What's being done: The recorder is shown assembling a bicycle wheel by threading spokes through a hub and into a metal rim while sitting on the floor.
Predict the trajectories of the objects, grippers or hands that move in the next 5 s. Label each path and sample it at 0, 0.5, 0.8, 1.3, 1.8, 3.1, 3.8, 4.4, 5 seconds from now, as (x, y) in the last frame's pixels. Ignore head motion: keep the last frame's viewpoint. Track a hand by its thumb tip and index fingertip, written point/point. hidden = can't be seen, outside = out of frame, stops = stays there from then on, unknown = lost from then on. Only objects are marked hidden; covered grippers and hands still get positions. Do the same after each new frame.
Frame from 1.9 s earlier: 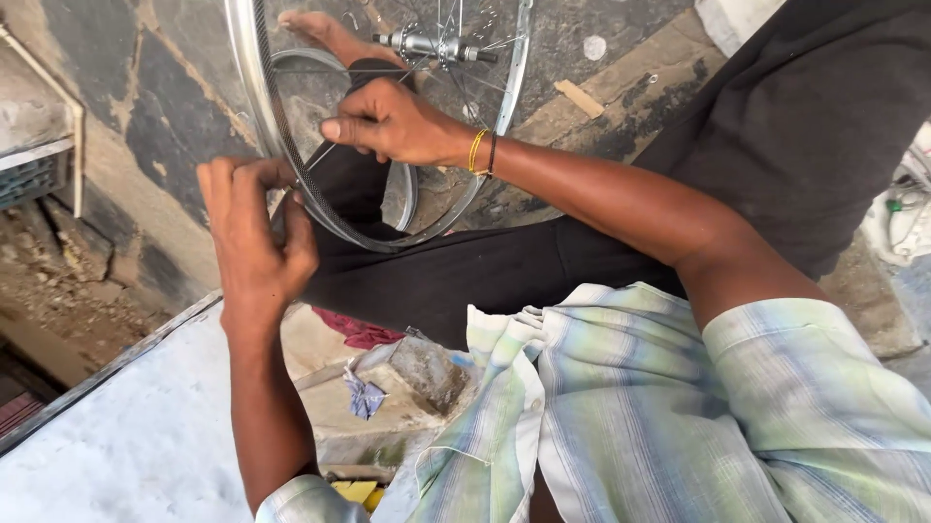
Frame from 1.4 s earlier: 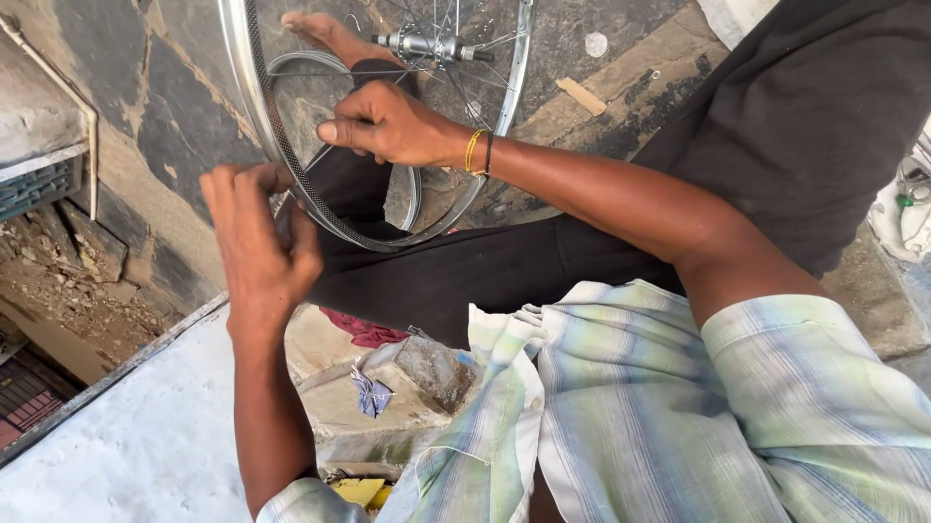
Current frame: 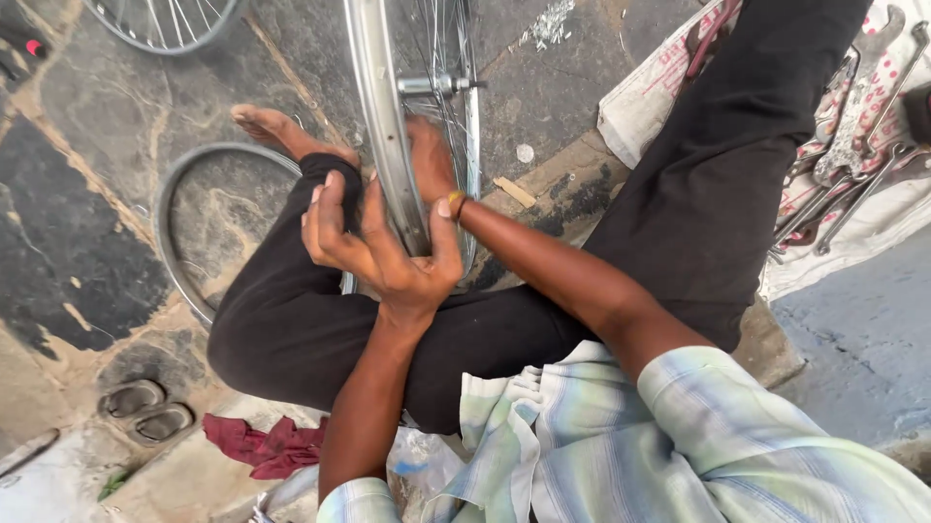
silver bicycle wheel with hub and spokes: (422, 94) (420, 91) (416, 95) (402, 105) (384, 118) (342, 133) (338, 157) (359, 132) (388, 119)
left hand: (439, 199)/(373, 177) (437, 188)/(382, 153) (443, 187)/(393, 151) (423, 203)/(382, 166) (420, 212)/(355, 168) (439, 187)/(388, 169) (459, 187)/(405, 171) (360, 205)/(339, 167) (312, 226)/(295, 192)
right hand: (388, 147)/(396, 145) (384, 42)/(375, 65) (447, 110)/(463, 94) (430, 122)/(443, 122) (405, 160)/(378, 128) (386, 136)/(381, 121) (388, 199)/(380, 188) (408, 178)/(400, 185) (345, 224)/(312, 208)

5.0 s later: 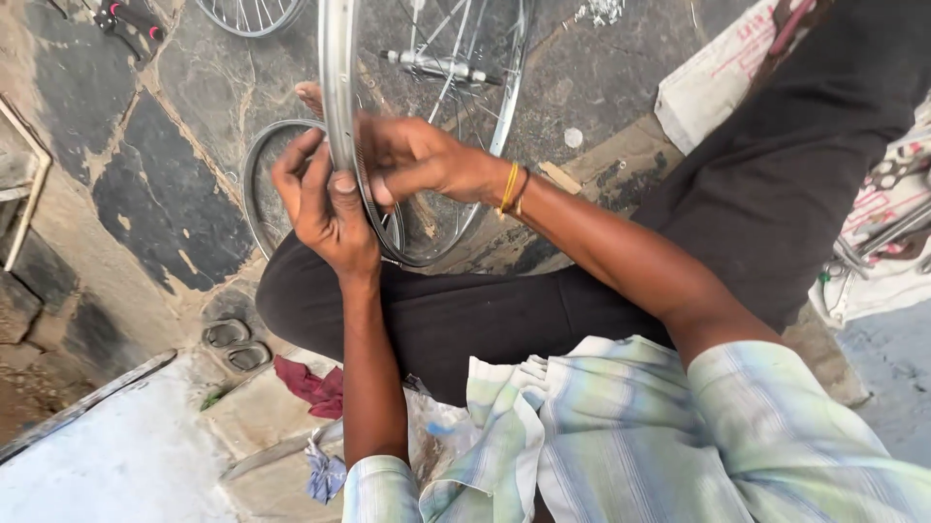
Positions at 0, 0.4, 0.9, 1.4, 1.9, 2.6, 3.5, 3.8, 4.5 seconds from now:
silver bicycle wheel with hub and spokes: (426, 76) (441, 74) (435, 58) (396, 50) (386, 43) (360, 96) (364, 129) (397, 97) (407, 105)
left hand: (346, 174)/(334, 142) (347, 169)/(335, 134) (360, 180)/(320, 132) (405, 177)/(354, 167) (431, 172)/(376, 158) (445, 169)/(400, 138) (470, 166)/(427, 141) (449, 146)/(459, 153) (345, 194)/(331, 154)
right hand: (378, 177)/(350, 161) (373, 164)/(346, 153) (375, 174)/(362, 151) (607, 17)/(615, 10) (604, 42)/(608, 29) (498, 6)/(492, 3) (406, 162)/(386, 145) (425, 99)/(434, 75) (369, 190)/(340, 174)

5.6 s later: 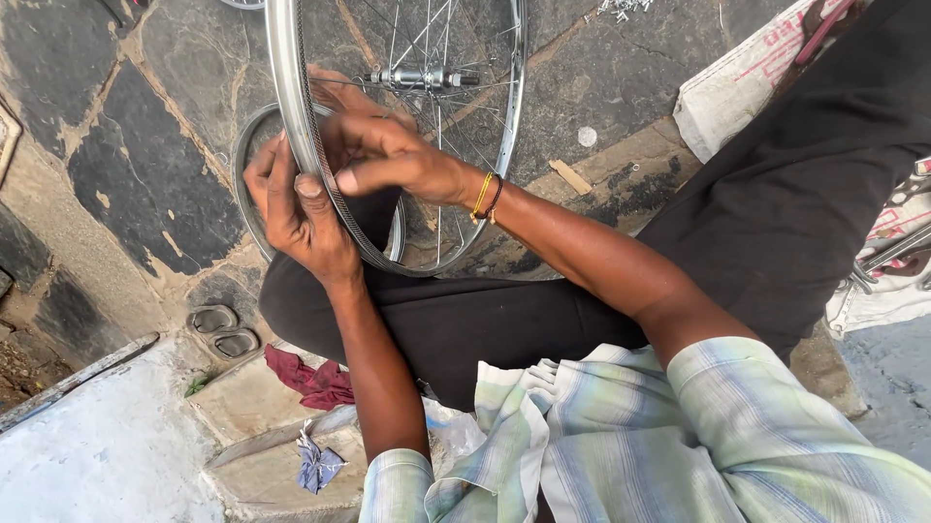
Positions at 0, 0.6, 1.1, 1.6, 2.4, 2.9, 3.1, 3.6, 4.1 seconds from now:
silver bicycle wheel with hub and spokes: (407, 87) (391, 60) (402, 52) (422, 34) (436, 31) (436, 30) (420, 31) (402, 53) (390, 63)
left hand: (312, 181)/(291, 140) (374, 152)/(294, 114) (429, 152)/(375, 110) (449, 159)/(404, 124) (484, 162)/(435, 117) (467, 162)/(412, 113) (453, 149)/(397, 102) (424, 143)/(336, 99) (400, 142)/(292, 106)
right hand: (338, 170)/(337, 184) (460, 105)/(468, 89) (436, 89)/(446, 111) (393, 121)/(400, 92) (364, 53)/(397, 36) (337, 52)/outside (318, 64)/outside (408, 126)/(411, 108) (413, 146)/(409, 109)

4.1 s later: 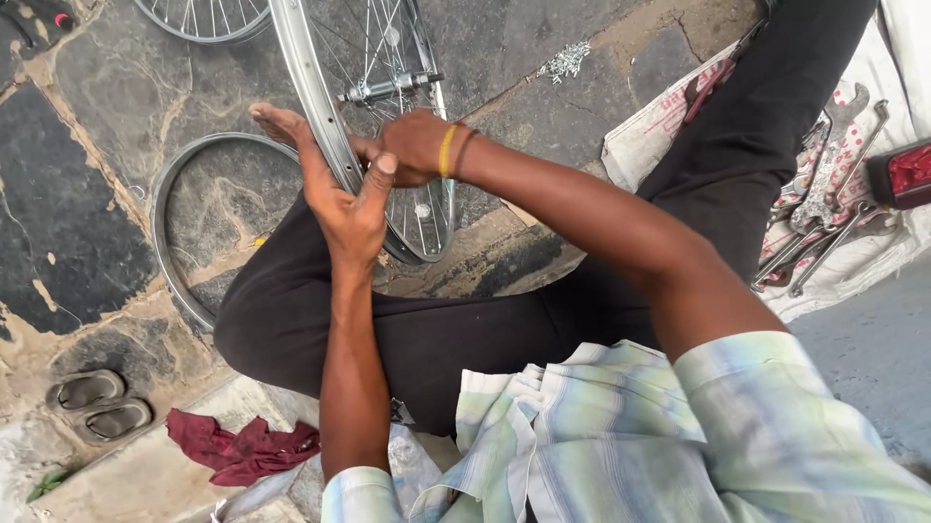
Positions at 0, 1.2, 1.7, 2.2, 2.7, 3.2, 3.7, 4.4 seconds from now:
silver bicycle wheel with hub and spokes: (375, 94) (384, 82) (402, 77) (370, 140) (358, 152) (384, 127) (405, 151) (406, 134)
left hand: (392, 160)/(283, 117) (426, 170)/(379, 130) (464, 173)/(425, 137) (469, 193)/(423, 156) (466, 192)/(417, 159) (393, 184)/(374, 143) (325, 203)/(316, 167) (408, 263)/(334, 214)
right hand: (382, 176)/(378, 144) (584, 80)/(594, 70) (590, 83)/(599, 74) (415, 161)/(393, 135) (409, 187)/(382, 164) (432, 180)/(393, 151) (355, 194)/(331, 192) (361, 147)/(347, 142)

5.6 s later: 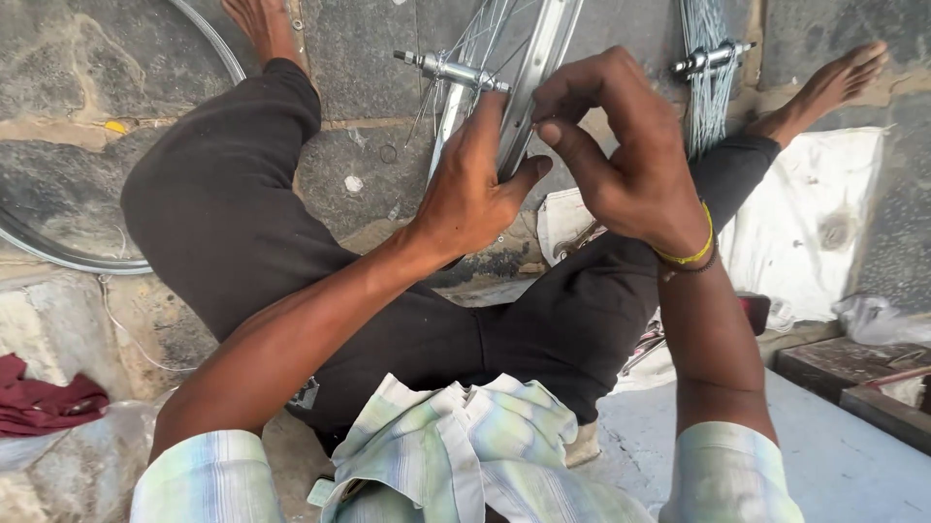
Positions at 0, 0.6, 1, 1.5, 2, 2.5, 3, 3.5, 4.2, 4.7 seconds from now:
silver bicycle wheel with hub and spokes: (495, 80) (475, 80) (499, 57) (491, 67) (505, 69) (508, 65) (490, 22) (474, 20) (445, 7) outside
left hand: (547, 162)/(524, 107) (549, 157)/(536, 109) (495, 92)/(488, 37) (431, 75)/(427, 21) (424, 56)/outside (422, 55)/outside unknown
right hand: (552, 120)/(559, 98) (532, 122)/(550, 96) (515, 98)/(489, 84) (444, 94)/(407, 49) (446, 72)/(404, 46) (445, 79)/(416, 53) (608, 107)/(613, 102) (539, 123)/(543, 113) outside (528, 74)/(528, 35)

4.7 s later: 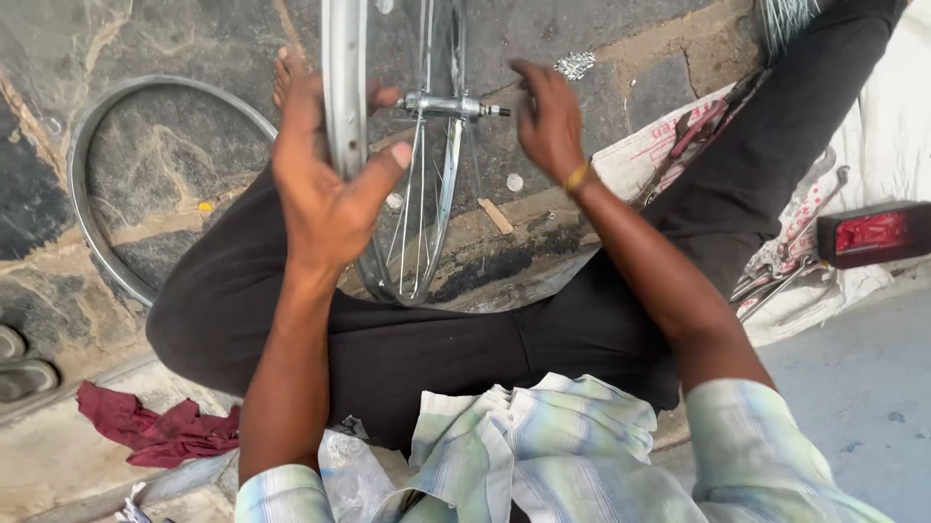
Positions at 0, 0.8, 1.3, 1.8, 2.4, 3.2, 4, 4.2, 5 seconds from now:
silver bicycle wheel with hub and spokes: (407, 108) (408, 116) (414, 113) (408, 111) (408, 125) (402, 148) (384, 52) (376, 43) (371, 150)
left hand: (401, 150)/(362, 84) (425, 134)/(365, 54) (428, 137)/(361, 52) (419, 139)/(354, 63) (409, 127)/(375, 105) (420, 144)/(394, 110) (432, 163)/(395, 121) (435, 158)/(403, 119) (461, 179)/(415, 136)
right hand: (526, 95)/(514, 60) (452, 162)/(441, 133) (452, 113)/(461, 119) (453, 106)/(463, 120) (465, 135)/(470, 130) (461, 113)/(441, 108) (581, 81)/(589, 75) (574, 73)/(582, 68) (412, 159)/(384, 123)

